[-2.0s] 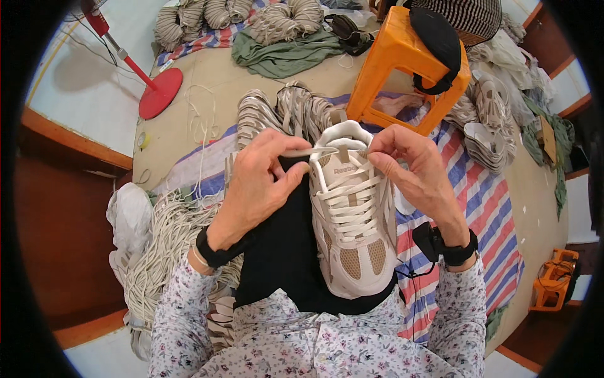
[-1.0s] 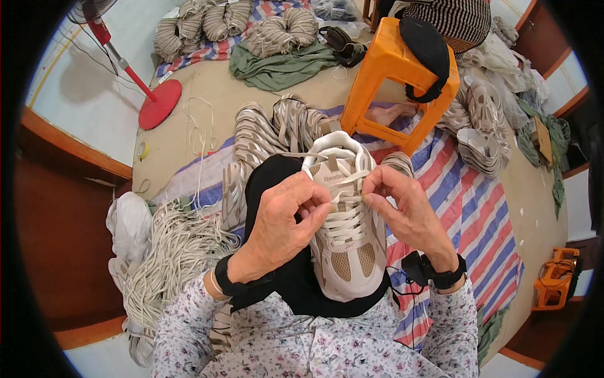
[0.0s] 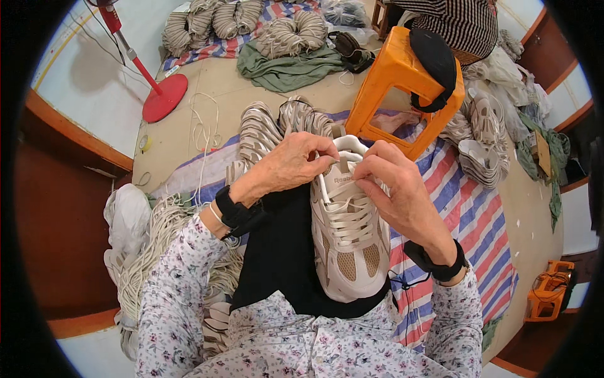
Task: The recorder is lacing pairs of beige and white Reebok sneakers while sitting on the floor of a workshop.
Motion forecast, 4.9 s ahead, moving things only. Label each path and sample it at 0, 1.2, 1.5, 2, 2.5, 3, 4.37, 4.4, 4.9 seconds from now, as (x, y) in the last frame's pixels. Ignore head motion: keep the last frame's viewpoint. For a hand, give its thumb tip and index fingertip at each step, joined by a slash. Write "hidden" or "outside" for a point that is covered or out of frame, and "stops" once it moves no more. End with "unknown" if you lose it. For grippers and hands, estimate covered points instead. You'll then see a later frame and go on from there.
white flat shoelace: (347, 210) (347, 202) (348, 202) (346, 205) (349, 204) (350, 203) (345, 195) stops
left hand: (328, 161)/(334, 160) (314, 191)/(314, 184) (298, 175)/(302, 169) (318, 179)/(313, 195) (319, 192)/(318, 192) (311, 203)/(309, 201) (178, 183)/(186, 195) (165, 181)/(174, 192) (129, 177)/(137, 176)
right hand: (364, 184)/(366, 178) (372, 166)/(370, 164) (372, 166)/(371, 166) (369, 173)/(367, 171) (371, 169)/(370, 167) (376, 174)/(375, 170) (444, 165)/(439, 160) (447, 163)/(442, 158) (456, 170)/(455, 169)

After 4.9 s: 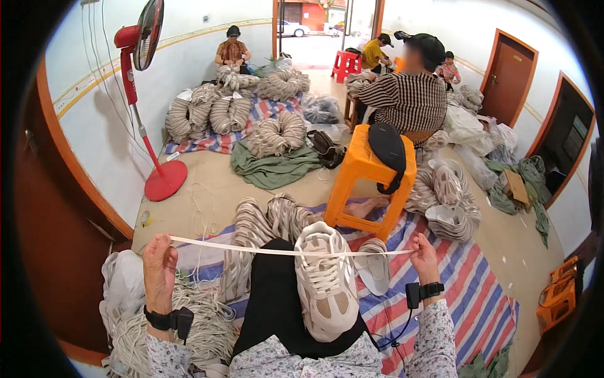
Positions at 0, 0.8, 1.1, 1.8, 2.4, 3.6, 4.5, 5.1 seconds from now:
left hand: (161, 237)/(167, 238) (255, 275)/(258, 278) (278, 244)/(282, 248) (297, 265)/(297, 268) (302, 262)/(298, 265) (302, 261)/(300, 265) (305, 274)/(302, 271) (299, 256)/(302, 248)
right hand: (420, 235)/(419, 235) (352, 258)/(352, 257) (355, 242)/(354, 240) (356, 252)/(354, 249) (352, 250)/(349, 249) (314, 255)/(313, 253) (338, 217)/(339, 223) (366, 202)/(362, 204)

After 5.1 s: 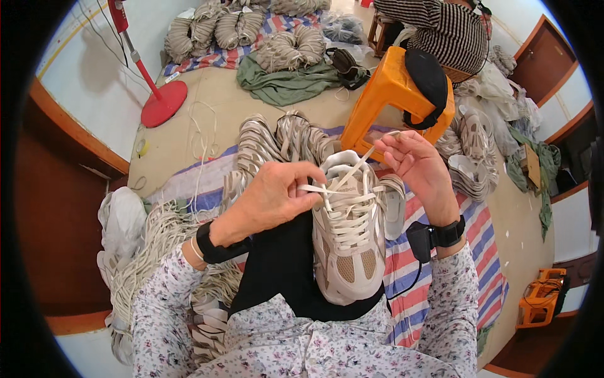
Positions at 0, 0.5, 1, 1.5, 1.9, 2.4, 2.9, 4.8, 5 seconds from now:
white flat shoelace: (348, 208) (347, 210) (347, 210) (345, 217) (341, 218) (336, 210) (337, 208) stops
left hand: (316, 197)/(319, 186) (310, 211)/(317, 215) (314, 199)/(328, 201) (352, 190)/(357, 184) (351, 190)/(345, 188) (316, 164)/(313, 160) (205, 188)/(205, 188) (306, 182)/(313, 180) (314, 178)/(321, 177)
right hand: (406, 135)/(400, 137) (413, 137)/(406, 136) (422, 138)/(414, 134) (370, 194)/(371, 192) (366, 203)/(368, 192) (360, 195)/(364, 189) (367, 188)/(365, 187) (384, 195)/(380, 189) (382, 219)/(380, 212)

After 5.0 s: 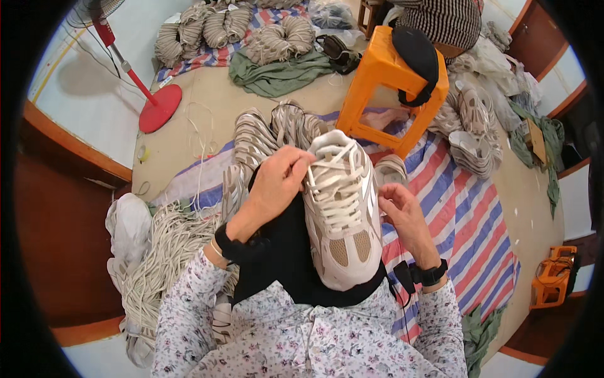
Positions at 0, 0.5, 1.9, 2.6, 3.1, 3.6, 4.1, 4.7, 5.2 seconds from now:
beige and white Reebok sneaker upper: (342, 212) (343, 212) (344, 207) (295, 179) (343, 202) (336, 204) (370, 201) (424, 209) (384, 199)
beige and white Reebok sneaker upper: hidden hidden hidden (357, 222) (378, 223) (403, 225) (429, 226) (424, 243) (384, 224)
white flat shoelace: (336, 192) (336, 193) (333, 190) (270, 170) (318, 193) (312, 187) (318, 221) hidden hidden
left hand: (305, 162)/(313, 161) (323, 161)/(324, 167) (328, 136)/(328, 125) (286, 120)/(295, 114) (332, 153)/(337, 133) (325, 152)/(323, 147) (335, 118)/(359, 123) (279, 171)/(284, 156) (278, 193)/(285, 181)
right hand: (381, 200)/(379, 193) (378, 216)/(371, 202) (385, 218)/(380, 204) (388, 220)/(381, 206) (387, 220)/(383, 207) (379, 216)/(372, 204) (370, 219)/(357, 203) (441, 232)/(438, 233) (399, 215)/(401, 217)

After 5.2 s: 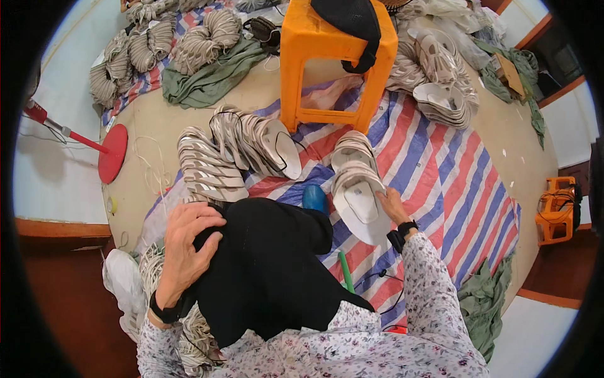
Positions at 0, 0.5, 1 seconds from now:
beige and white Reebok sneaker upper: (355, 178) (354, 161) (355, 159)
beige and white Reebok sneaker upper: (361, 205) (358, 187) (360, 187)
right hand: (376, 192)/(378, 192) (371, 176)/(379, 171) (375, 170)/(378, 161)

